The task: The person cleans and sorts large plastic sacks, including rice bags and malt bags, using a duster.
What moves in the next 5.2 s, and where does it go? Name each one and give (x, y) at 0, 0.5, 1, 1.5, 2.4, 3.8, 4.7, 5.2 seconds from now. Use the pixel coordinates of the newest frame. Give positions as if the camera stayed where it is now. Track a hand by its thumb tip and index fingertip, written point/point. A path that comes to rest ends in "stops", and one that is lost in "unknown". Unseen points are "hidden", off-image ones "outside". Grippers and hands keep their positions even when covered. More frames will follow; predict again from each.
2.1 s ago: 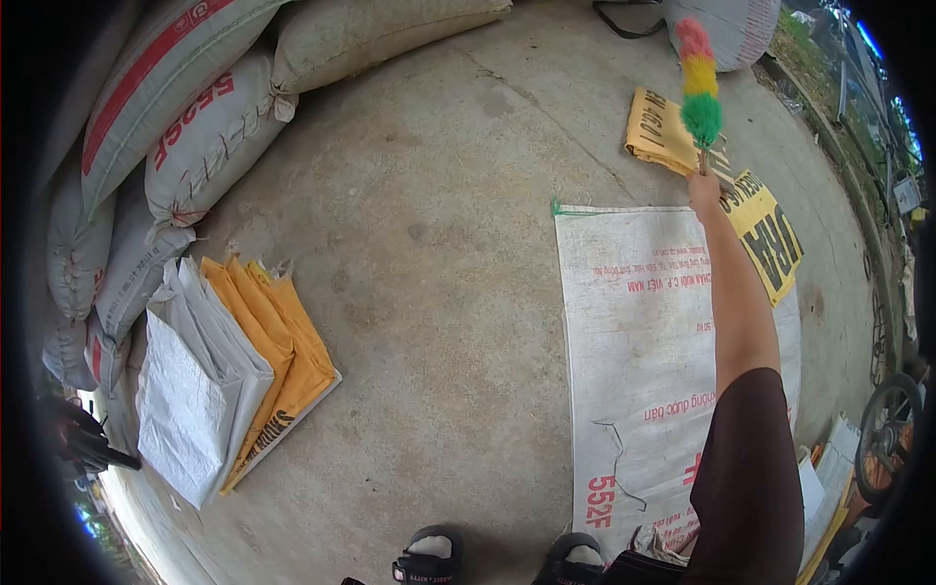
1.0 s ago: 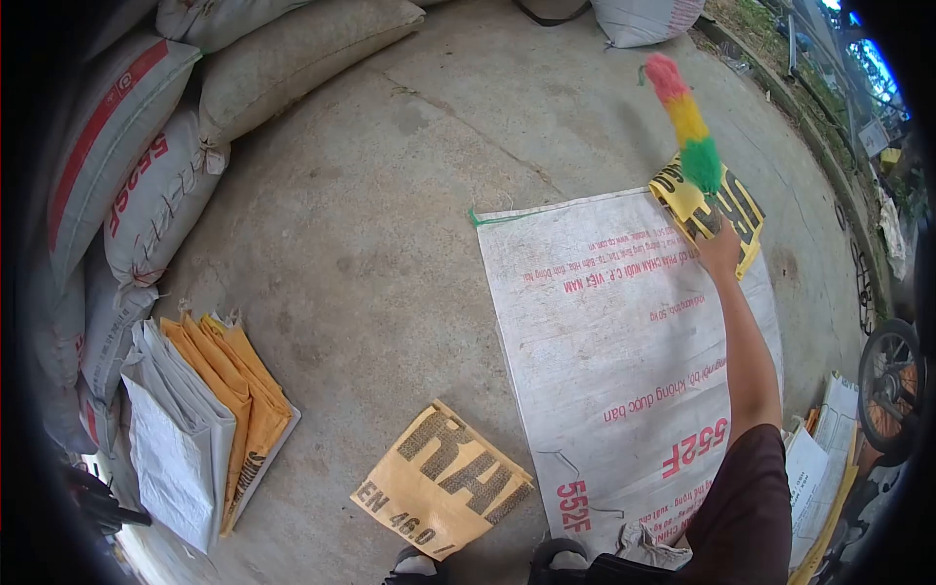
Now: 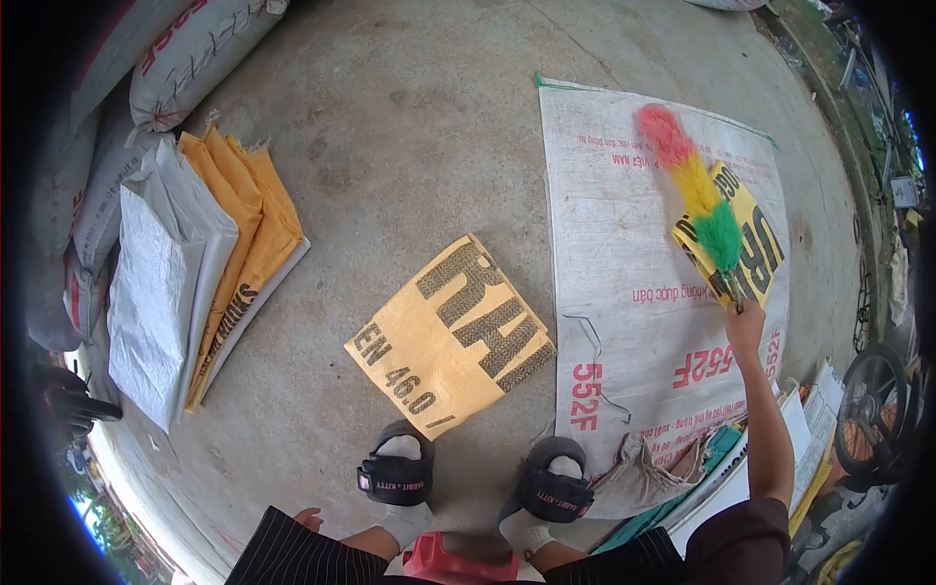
pink, yellow and green duster: (696, 187) (747, 333) (711, 313) (604, 282) (713, 128) (818, 367) (623, 358) (608, 330)
pale orange URAE sack: (449, 336) (449, 336) (452, 324) (371, 361) (437, 367) (587, 389) (584, 339) (550, 332)
bright yellow folded URAE sack: (734, 241) (731, 391) (739, 448) (739, 448) (739, 448) hidden hidden hidden
left hand: (425, 456)/(414, 438) (384, 507)/(367, 478) (421, 389)/(413, 356) (349, 450)/(374, 436) (315, 431)/(310, 400) (277, 506)/(263, 481) (402, 435)/(389, 423) (298, 442)/(299, 445)
right hand: (737, 304)/(738, 311) (729, 453)/(725, 450) (624, 453)/(609, 457) (546, 413)/(560, 398) (662, 328)/(658, 343) (820, 474)/(821, 468) (641, 463)/(634, 470) (644, 427)/(640, 430)

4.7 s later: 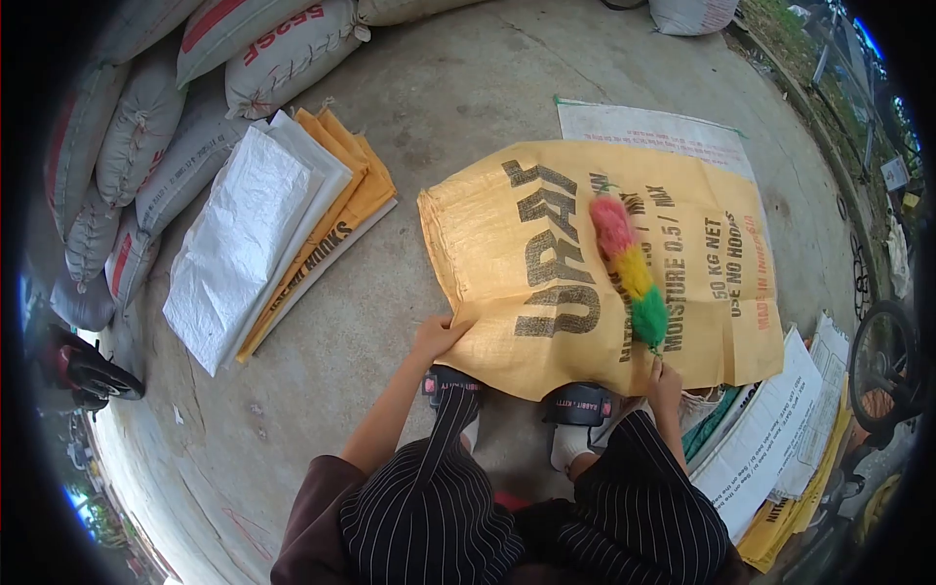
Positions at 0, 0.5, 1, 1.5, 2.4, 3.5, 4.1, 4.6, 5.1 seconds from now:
pink, yellow and green duster: (632, 272) (619, 255) (661, 278) (536, 287) (618, 245) (750, 252) (745, 220) (785, 328) (686, 338)
pale orange URAE sack: (603, 266) (578, 264) (574, 267) (584, 267) (566, 267) (565, 281) (558, 278) stops
left hand: (470, 325)/(455, 328) (377, 334)/(375, 343) (375, 316)/(376, 320) (388, 345)/(388, 358) (377, 223)/(366, 221) (323, 283)/(324, 289) (333, 305)/(332, 309) (334, 307)/(328, 312) (340, 320)/(332, 323)
right hand: (662, 359)/(658, 374) (659, 330)/(657, 341) (691, 349)/(690, 358) (619, 323)/(624, 329) (646, 323)/(644, 331) (731, 303)/(722, 317) (749, 294)/(743, 305) (757, 366)/(750, 376) (699, 410)/(696, 421)

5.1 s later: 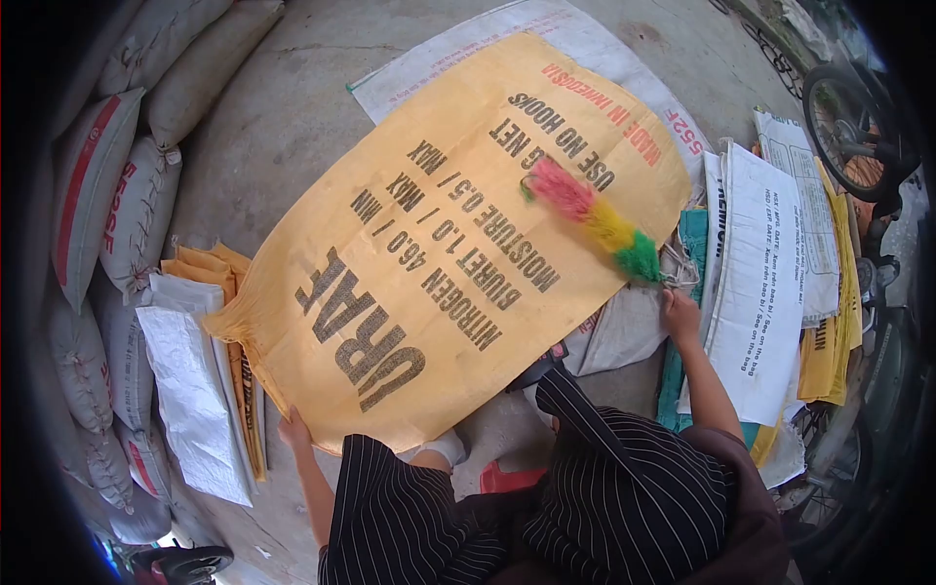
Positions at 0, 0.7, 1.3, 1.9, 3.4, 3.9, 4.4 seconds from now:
pink, yellow and green duster: (608, 225) (558, 312) hidden hidden (421, 318) (363, 313) (354, 270)
pale orange URAE sack: (453, 246) (434, 241) (157, 361) (341, 247) (424, 261) (426, 251) (421, 250)
left hand: (293, 406)/(292, 412) (245, 299)/(241, 300) unknown
right hand: (666, 291)/(672, 302) (668, 309)/(683, 332) (582, 70)/(592, 78) (654, 106)/(659, 89) (511, 312)/(527, 309) (457, 303)/(475, 305) (445, 286)/(464, 288)

